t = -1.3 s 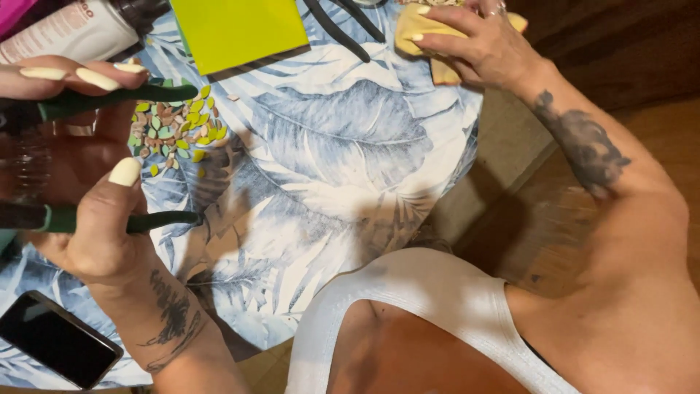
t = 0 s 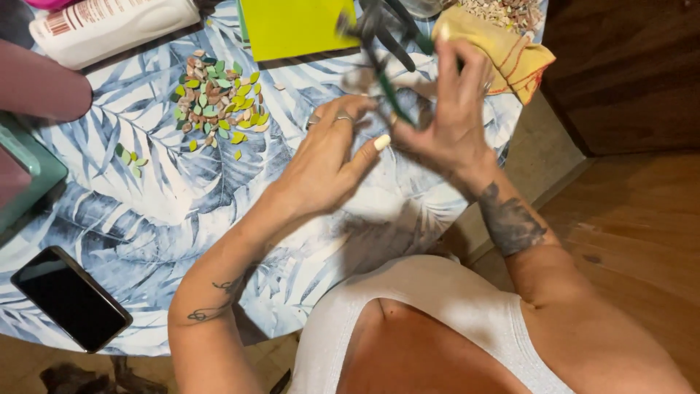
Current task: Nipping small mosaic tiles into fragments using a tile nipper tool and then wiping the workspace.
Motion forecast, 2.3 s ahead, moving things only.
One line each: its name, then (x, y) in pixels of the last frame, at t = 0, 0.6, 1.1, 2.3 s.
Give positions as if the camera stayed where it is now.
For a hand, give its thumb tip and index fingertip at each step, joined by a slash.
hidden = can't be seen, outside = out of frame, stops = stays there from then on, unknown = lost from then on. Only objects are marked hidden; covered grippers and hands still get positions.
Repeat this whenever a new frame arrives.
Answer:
green-handled tile nipper: (392, 46) (417, 29) (417, 32) (437, 48)
left hand: (383, 141)/(379, 109) outside unknown
right hand: (387, 108)/(437, 37) (401, 87)/(442, 30) (398, 88)/(440, 32) (442, 102)/(440, 78)

